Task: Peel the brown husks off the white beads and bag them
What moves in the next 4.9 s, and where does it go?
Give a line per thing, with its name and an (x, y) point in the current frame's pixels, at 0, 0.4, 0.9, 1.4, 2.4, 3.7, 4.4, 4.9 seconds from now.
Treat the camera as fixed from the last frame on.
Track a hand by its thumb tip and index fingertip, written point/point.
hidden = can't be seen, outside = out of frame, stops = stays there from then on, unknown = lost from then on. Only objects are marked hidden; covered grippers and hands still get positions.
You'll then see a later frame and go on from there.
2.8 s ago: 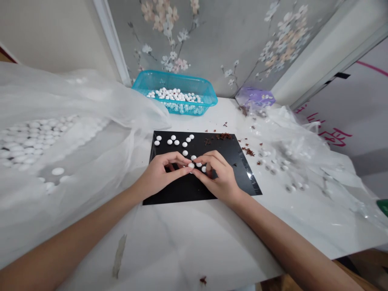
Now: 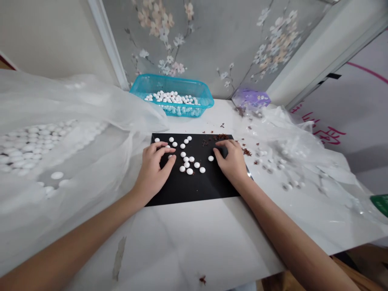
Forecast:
white bead: (167, 146) (165, 157) (170, 160) (164, 154) (184, 167) (190, 169) stops
left hand: (175, 156)/(176, 153) (170, 158)/(176, 152) (175, 160)/(178, 157) (163, 144)/(164, 146) (186, 163)/(185, 162) (192, 173)/(187, 173) stops
right hand: (216, 149)/(215, 146) (218, 146)/(217, 145) (213, 150)/(212, 150) (212, 152)/(208, 152) (202, 160)/(200, 162) (195, 167)/(194, 170) (193, 172)/(192, 167) (195, 172)/(190, 170)

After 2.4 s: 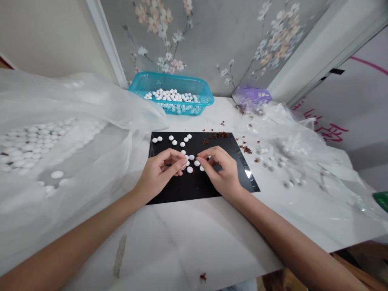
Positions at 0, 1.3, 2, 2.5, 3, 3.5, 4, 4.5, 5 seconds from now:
white bead: (184, 165) (189, 168) (188, 167) (189, 168) (188, 167) (185, 161) (180, 157) stops
white bead: (155, 140) (155, 140) (155, 140) (155, 140) (155, 140) (155, 140) (155, 140) (158, 149) (154, 160)
left hand: (185, 161)/(185, 160) (191, 171)/(187, 171) (190, 170)/(184, 170) (191, 171)/(186, 170) (190, 171)/(185, 171) (184, 162)/(184, 161) (174, 155)/(173, 145) (166, 153)/(165, 146) (168, 158)/(172, 158)
right hand: (201, 158)/(200, 160) (195, 166)/(193, 169) (192, 170)/(191, 165) (195, 170)/(190, 168) (194, 170)/(189, 169) (213, 145)/(213, 137) (219, 143)/(216, 140) (217, 146)/(213, 147) (217, 147)/(213, 148)

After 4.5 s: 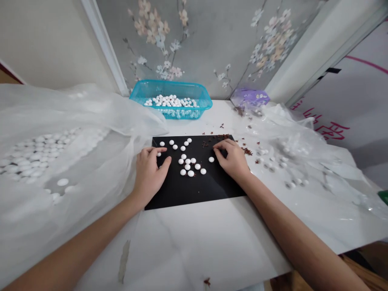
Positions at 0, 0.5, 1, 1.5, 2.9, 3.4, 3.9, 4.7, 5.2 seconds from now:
white bead: (159, 154) (156, 165) (153, 177) (178, 174) (189, 172) stops
left hand: (168, 158)/(166, 151) (169, 162)/(173, 162) (154, 164)/(155, 157) (172, 173)/(176, 172) (190, 176)/(189, 173) (190, 176)/(188, 176) (191, 175)/(189, 174) stops
right hand: (217, 149)/(213, 150) (217, 150)/(213, 151) (217, 148)/(214, 147) (216, 148)/(213, 148) (199, 168)/(199, 166) (197, 172)/(202, 178) (195, 178)/(195, 176) (194, 176)/(204, 182) (193, 176)/(203, 181)

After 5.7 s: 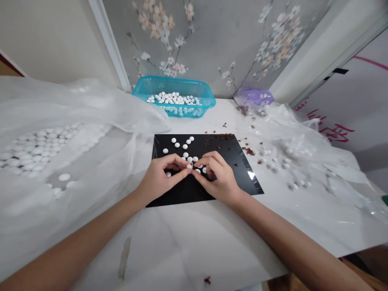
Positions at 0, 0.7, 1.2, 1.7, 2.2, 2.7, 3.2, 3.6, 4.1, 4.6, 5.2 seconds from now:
white bead: (190, 167) (181, 162) (181, 162) hidden hidden hidden hidden hidden hidden hidden hidden
white bead: (166, 150) (172, 152) (177, 154) (190, 169) (190, 164) (190, 166) (190, 169) (189, 170) (180, 160) hidden hidden
left hand: (190, 169)/(187, 169) (175, 161)/(177, 156) (181, 159)/(179, 153) (193, 174)/(190, 164) (191, 170)/(189, 160) (190, 172)/(187, 169) (190, 173)/(188, 172) (189, 173)/(188, 173) (180, 161)/(179, 161) stops
right hand: (195, 171)/(195, 168) (223, 149)/(220, 149) (201, 158)/(202, 163) (197, 164)/(197, 167) (197, 165)/(198, 169) (196, 164)/(197, 170) (194, 169)/(196, 170) (193, 170)/(198, 168) (206, 153)/(206, 147) (187, 160)/(181, 146) (186, 159)/(182, 148)

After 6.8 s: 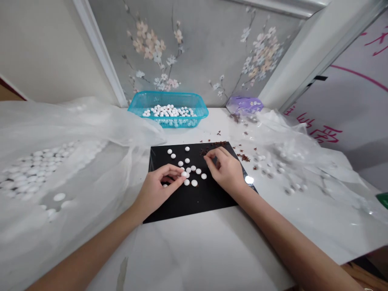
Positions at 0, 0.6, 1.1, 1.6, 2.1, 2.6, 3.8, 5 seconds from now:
right hand: (209, 157)/(207, 159) (210, 156)/(204, 151) (209, 157)/(203, 155) (210, 156)/(207, 157) (191, 175)/(190, 175) (192, 175)/(191, 177) (189, 180)/(191, 179) (189, 181)/(191, 183)

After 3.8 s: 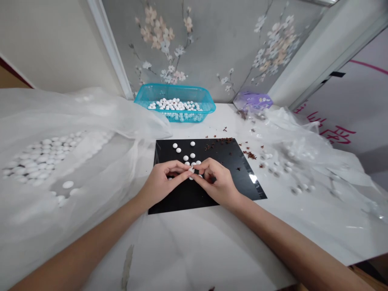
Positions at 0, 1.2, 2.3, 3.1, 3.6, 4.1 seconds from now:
white bead: (191, 170) (191, 171) (189, 173) (188, 166) (183, 167) (182, 168)
white bead: (193, 155) (193, 155) (193, 155) (193, 155) (193, 155) (203, 155)
left hand: (191, 173)/(192, 172) (191, 174)/(191, 172) (191, 175)/(190, 175) (190, 171)/(188, 169) (190, 170)/(183, 167) (186, 170)/(183, 167)
right hand: (194, 174)/(197, 173) (194, 175)/(197, 177) (192, 177)/(194, 177) (192, 179)/(190, 184) (199, 160)/(195, 153) (203, 159)/(201, 155)

